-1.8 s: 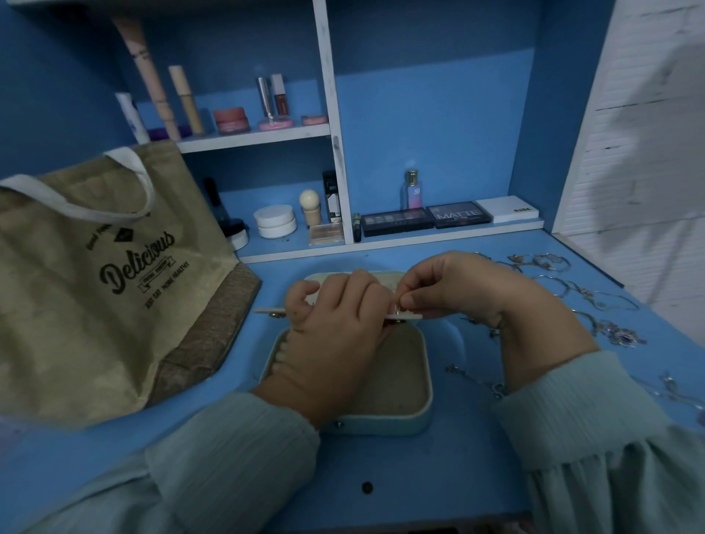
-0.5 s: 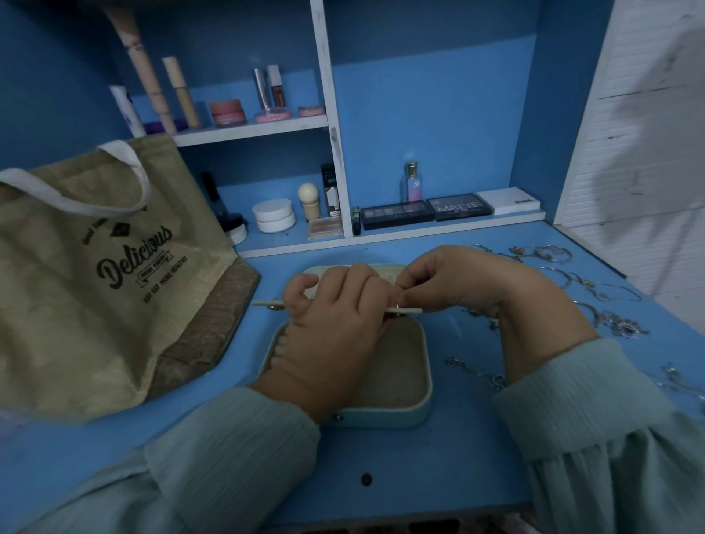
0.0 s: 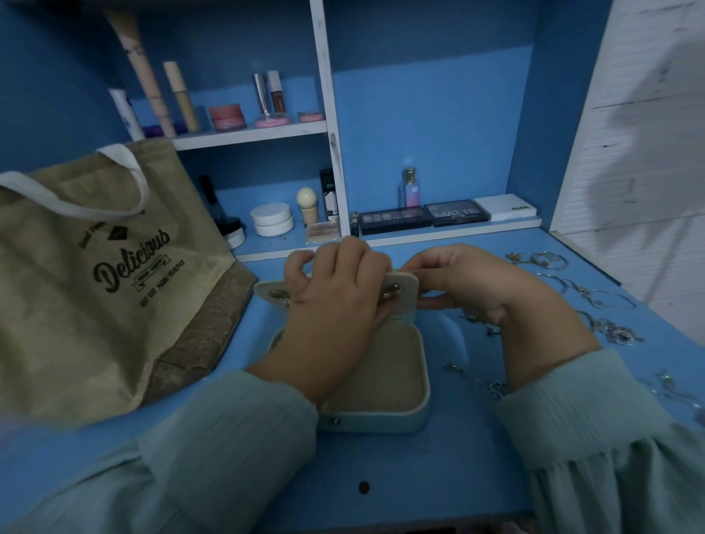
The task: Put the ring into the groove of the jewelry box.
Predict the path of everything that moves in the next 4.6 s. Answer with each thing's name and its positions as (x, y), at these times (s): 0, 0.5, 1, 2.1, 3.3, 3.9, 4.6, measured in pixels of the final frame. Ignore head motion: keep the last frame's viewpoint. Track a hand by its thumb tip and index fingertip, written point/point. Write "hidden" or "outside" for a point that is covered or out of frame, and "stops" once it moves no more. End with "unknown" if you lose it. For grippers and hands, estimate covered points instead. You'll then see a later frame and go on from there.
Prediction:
jewelry box's hinged cream earring panel: (342, 297) (348, 272) (357, 289) stops
left hand: (394, 283)/(371, 268) (394, 278)/(374, 205) (361, 269)/(320, 222) (342, 292)/(347, 287) (605, 327)/(609, 326) (674, 359)/(702, 362) (674, 353)/(679, 356)
right hand: (400, 281)/(393, 285) (412, 258)/(406, 255) (408, 283)/(400, 277) (427, 282)/(416, 286) outside/(692, 358) outside outside

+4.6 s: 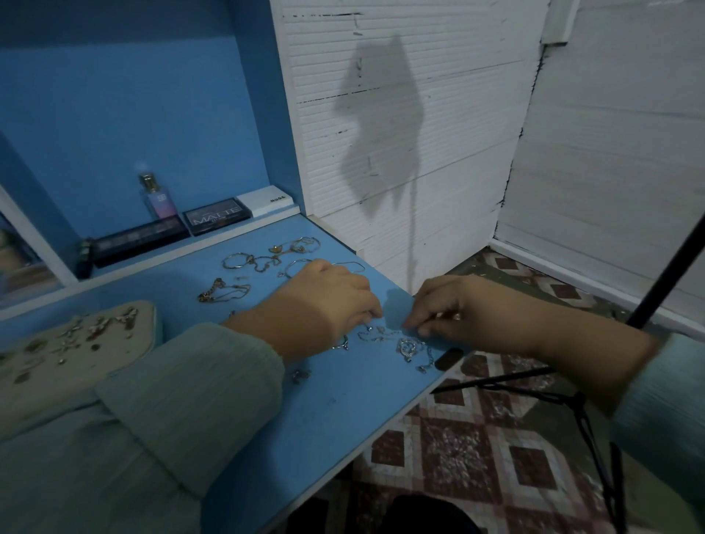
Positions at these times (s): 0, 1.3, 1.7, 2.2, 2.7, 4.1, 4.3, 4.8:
thin silver chain necklace with pendant: (409, 349) (402, 340) (393, 355) stops
left hand: (377, 304)/(387, 302) (349, 300)/(364, 303) (351, 307)/(367, 309) (359, 313)/(375, 315) (336, 310)/(349, 312) (299, 283)/(315, 291) stops
right hand: (415, 331)/(397, 327) (389, 325)/(391, 326) (391, 343)/(379, 341) (421, 339)/(413, 344) (383, 311)/(377, 311) (364, 292)/(364, 292) (365, 290)/(373, 294) (364, 288)/(361, 288)

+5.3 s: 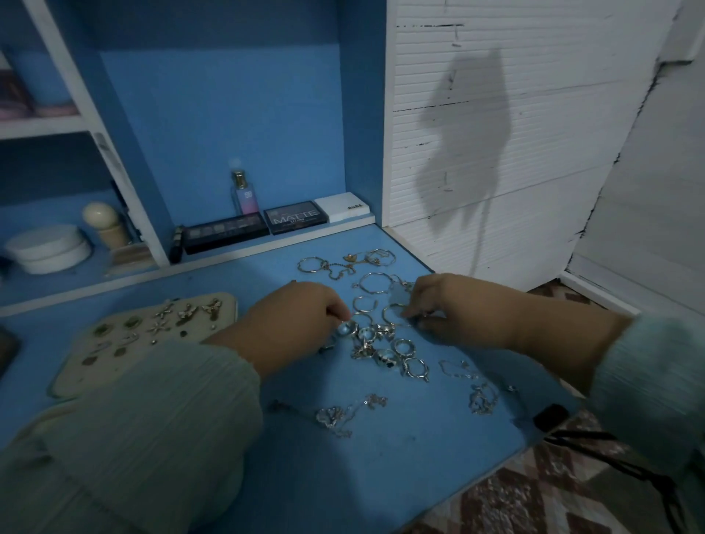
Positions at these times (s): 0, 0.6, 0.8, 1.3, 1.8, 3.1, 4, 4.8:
jewelry box's hinged cream earring panel: (145, 336) (145, 336) (145, 336) (145, 336) (145, 336) (145, 336) (145, 336) (110, 321)
left hand: (336, 311)/(352, 311) (312, 323)/(333, 317) (317, 321)/(335, 315) (310, 311)/(324, 306) (310, 313)/(322, 309) (195, 330)/(188, 329) (204, 338)/(196, 333) (209, 343)/(205, 339)
right hand: (413, 319)/(393, 311) (405, 309)/(387, 307) (398, 304)/(382, 305) (372, 283)/(357, 283) (317, 277)/(313, 275) (228, 287)/(219, 296) (219, 278)/(211, 285) (223, 245)/(215, 250)

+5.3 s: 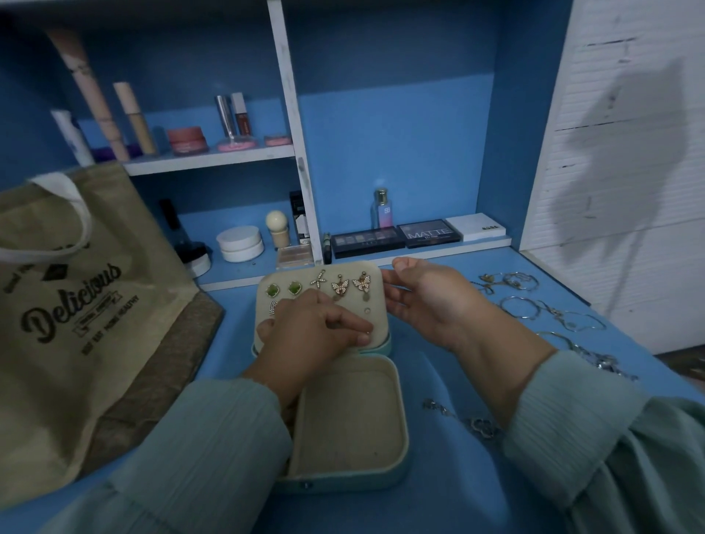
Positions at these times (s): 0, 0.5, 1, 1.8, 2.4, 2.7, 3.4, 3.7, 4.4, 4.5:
jewelry box's hinged cream earring panel: (323, 302) (325, 301) (321, 302) (303, 333) (300, 343) (298, 343) (308, 342) (313, 341) (326, 334) (322, 335)
left hand: (373, 332)/(372, 327) (370, 320)/(375, 316) (374, 318)/(337, 214) (367, 331)/(343, 281) (368, 329)/(344, 289) (366, 328)/(346, 288) (376, 331)/(344, 308) (377, 334)/(343, 315) stops
right hand: (391, 261)/(388, 265) (390, 269)/(390, 268) (392, 270)/(387, 270) (377, 327)/(370, 318) (384, 333)/(376, 337) (381, 337)/(369, 340) (375, 337)/(367, 340) stops

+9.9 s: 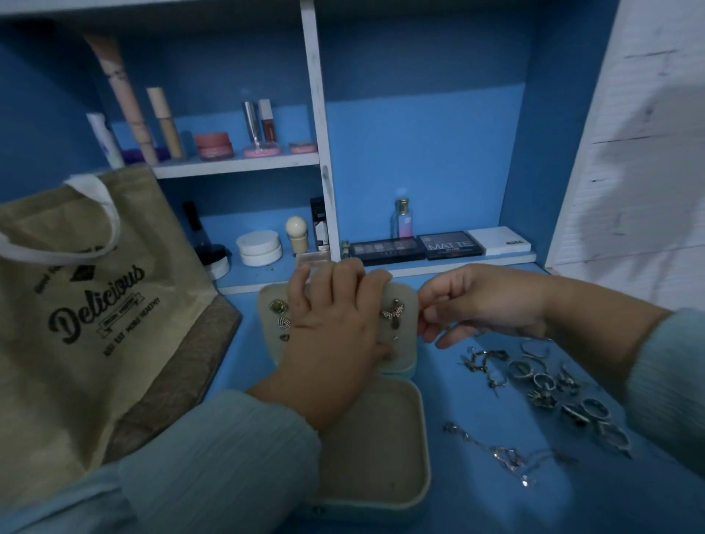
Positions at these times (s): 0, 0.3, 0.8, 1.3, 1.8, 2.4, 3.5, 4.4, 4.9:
jewelry box's hinged cream earring panel: (338, 326) (347, 318) (359, 343) (359, 343) (359, 343) (359, 343) (359, 343) (349, 323) (348, 321)
tiny silver stud earring: hidden hidden hidden (490, 336) (524, 318) (518, 311) (386, 325) (373, 353) (365, 356)
left hand: (387, 357)/(372, 273) (397, 345)/(384, 255) (396, 358)/(387, 306) (389, 335)/(386, 293) (466, 298)/(473, 300) (470, 295)/(467, 306) (335, 301)/(335, 306) (314, 279)/(316, 283) (304, 276)/(306, 278)
right hand: (425, 320)/(411, 326) (430, 310)/(412, 311) (475, 350)/(455, 344) (486, 337)/(485, 339) (519, 325)/(520, 315) (507, 322)/(510, 309) (386, 328)/(386, 323) (370, 358)/(363, 350) (362, 357)/(358, 360)

